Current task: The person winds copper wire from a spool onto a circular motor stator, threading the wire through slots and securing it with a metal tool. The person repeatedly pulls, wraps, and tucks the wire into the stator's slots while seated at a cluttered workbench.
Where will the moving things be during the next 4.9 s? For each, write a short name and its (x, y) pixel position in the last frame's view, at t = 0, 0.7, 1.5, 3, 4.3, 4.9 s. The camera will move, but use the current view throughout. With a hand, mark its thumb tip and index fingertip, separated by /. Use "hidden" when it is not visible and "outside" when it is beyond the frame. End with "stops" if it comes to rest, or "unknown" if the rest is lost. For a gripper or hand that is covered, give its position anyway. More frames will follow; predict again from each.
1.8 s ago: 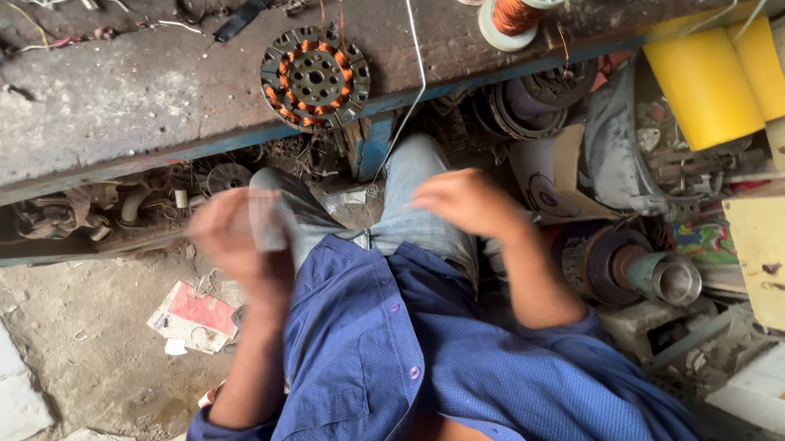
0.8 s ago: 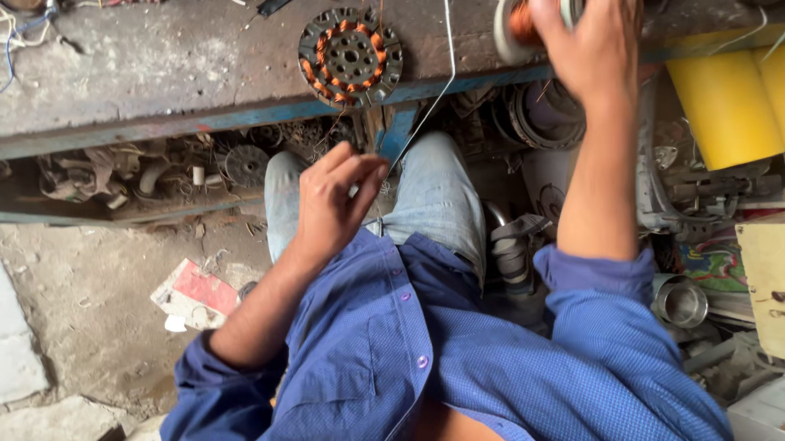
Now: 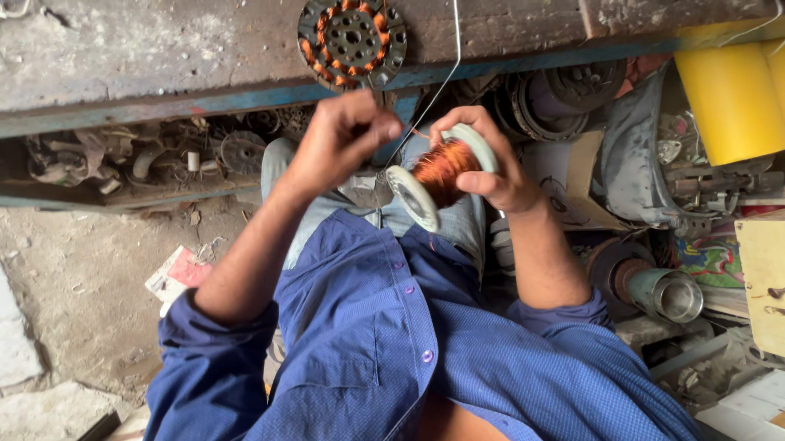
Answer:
white spool of copper wire: (443, 172) (424, 169) (436, 184) (412, 208) (416, 194) (448, 178)
loose strand of copper wire: (415, 131) (406, 150) (286, 131) hidden (336, 123) (416, 219)
left hand: (400, 131)/(397, 127) (400, 162)/(406, 146) (417, 178)/(400, 175) (408, 194)/(394, 190) (410, 196)/(399, 188) (407, 208)/(397, 200)
right hand: (461, 179)/(442, 124) (435, 173)/(428, 124) (453, 189)/(455, 147) (429, 202)/(424, 155) (437, 193)/(429, 149) (466, 170)/(446, 131)

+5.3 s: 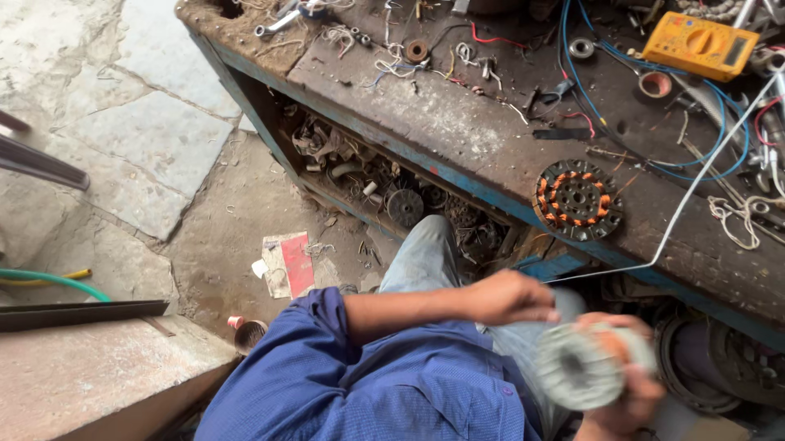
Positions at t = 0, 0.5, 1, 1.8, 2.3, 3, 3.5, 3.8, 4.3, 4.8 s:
white spool of copper wire: (594, 361) (662, 360) (687, 336) (707, 350) (605, 342) outside (643, 384) outside (652, 440) (642, 400)
loose strand of copper wire: (545, 305) (548, 242) (556, 250) (553, 242) (568, 286) (587, 338) (605, 343) (618, 346) (640, 327) (601, 348)
left hand: (554, 330)/(544, 322) (563, 362)/(554, 352) (577, 349)/(573, 342) (584, 364)/(573, 351) (596, 341)/(576, 326) (529, 317)/(502, 309) (550, 223)/(507, 227) (557, 306)/(552, 302) (630, 311)/(606, 295) (597, 342)/(584, 326)
right hand: (617, 363)/(611, 322) (698, 383)/(697, 348) (683, 348)/(722, 337) (721, 372)/(740, 350) (598, 358)/(623, 328) outside (665, 394)/(676, 367) outside outside/(671, 390) (692, 411)/(661, 348)

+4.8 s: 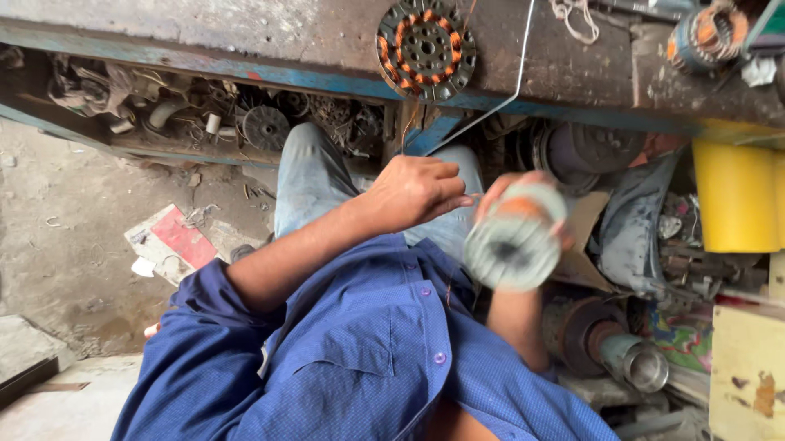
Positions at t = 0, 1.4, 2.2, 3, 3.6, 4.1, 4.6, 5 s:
white spool of copper wire: (519, 230) (408, 206) (395, 200) (430, 195) (592, 169) (633, 116) (687, 47) (655, 60)
loose strand of copper wire: (472, 202) (413, 140) (411, 150) (406, 153) (436, 139) (419, 130) (578, 103) (554, 131)
left hand: (468, 199)/(451, 189) (400, 116)/(391, 118) (413, 132)/(409, 141) (397, 165)/(396, 163) (428, 161)/(423, 163) (412, 134)/(405, 139) (384, 117)/(377, 117) (374, 22)/(364, 7)
right hand: (556, 219)/(519, 175) (434, 193)/(402, 163) (407, 185)/(401, 166) (449, 188)/(433, 168) (607, 167)/(628, 143) unknown

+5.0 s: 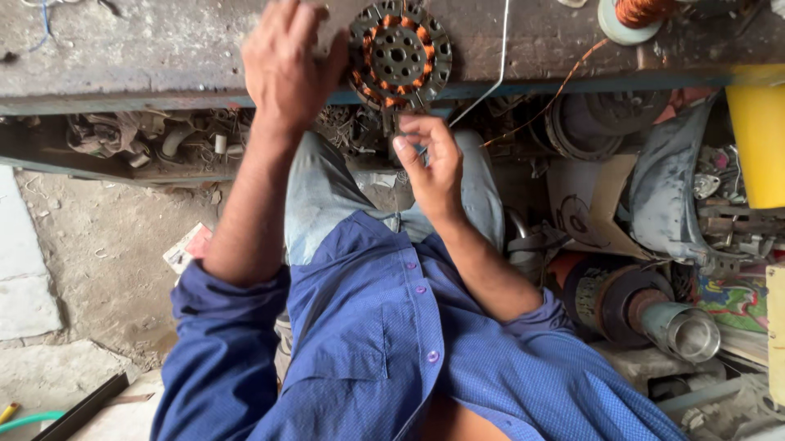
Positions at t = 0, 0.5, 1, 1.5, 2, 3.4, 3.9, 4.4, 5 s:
loose strand of copper wire: (540, 113) (536, 104) (533, 106) (529, 109) (528, 125) (548, 129) (542, 124) (535, 131) (540, 137)
left hand: (336, 29)/(321, 17) (339, 26)/(325, 16) (340, 25)/(328, 18) (336, 25)/(325, 19) (339, 27)/(326, 21) (347, 83)/(359, 38) (363, 98)/(358, 50) stops
right hand: (400, 135)/(406, 122) (428, 133)/(418, 120) (415, 140)/(403, 128) (378, 145)/(368, 135) (404, 163)/(395, 153) (432, 156)/(418, 139) (399, 125)/(391, 120) (397, 139)/(392, 137) (410, 154)/(406, 153)

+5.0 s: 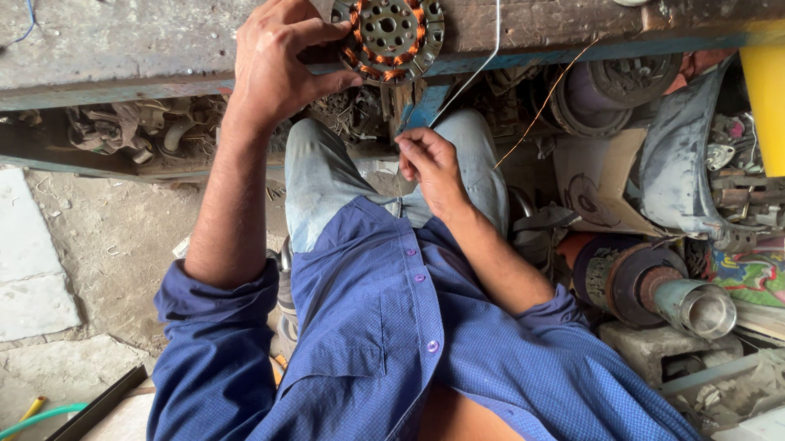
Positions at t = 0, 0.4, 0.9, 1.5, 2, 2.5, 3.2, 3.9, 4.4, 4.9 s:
loose strand of copper wire: (535, 119) (541, 129) (537, 133) (523, 127) (546, 139) (553, 144) (560, 138) (559, 139) (575, 142) (565, 142)
right hand: (403, 144)/(398, 143) (427, 151)/(422, 150) (414, 178)/(408, 175) (368, 189)/(364, 186) (421, 172)/(417, 170) (440, 217)/(435, 214) (416, 87)/(401, 103) (384, 133)/(382, 144) (430, 145)/(435, 162) (412, 176)/(415, 192)

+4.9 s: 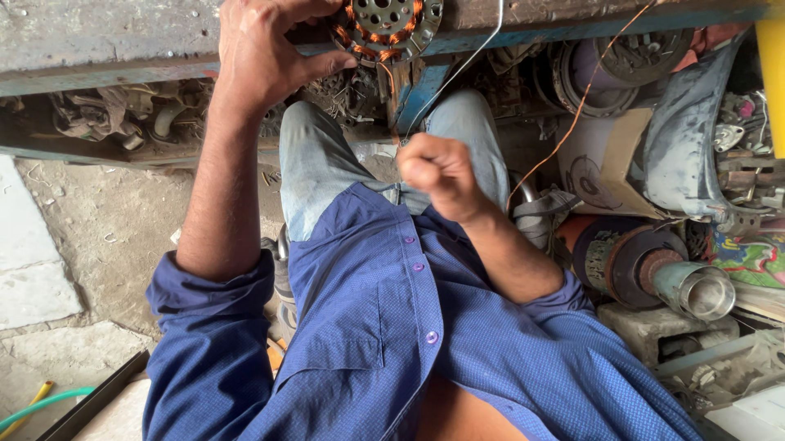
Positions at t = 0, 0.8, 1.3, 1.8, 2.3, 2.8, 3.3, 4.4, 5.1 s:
loose strand of copper wire: (572, 127) (593, 126) (597, 129) (552, 128) (570, 136) (556, 112) (541, 113) hidden (561, 106)
left hand: (345, 66)/(328, 10) (350, 67)/(329, 12) (350, 65)/(331, 10) (351, 63)/(333, 10) (349, 65)/(331, 8) (354, 67)/(336, 13) (350, 71)/(332, 16) (327, 85)/(308, 31) (352, 77)/(337, 14)
right hand: (409, 165)/(413, 181) (405, 167)/(413, 178) (442, 182)/(453, 197) (370, 227)/(382, 233) (392, 179)/(400, 185) (389, 93)/(378, 95) (369, 116)/(370, 101) (394, 118)/(386, 115) (426, 112)/(433, 143)

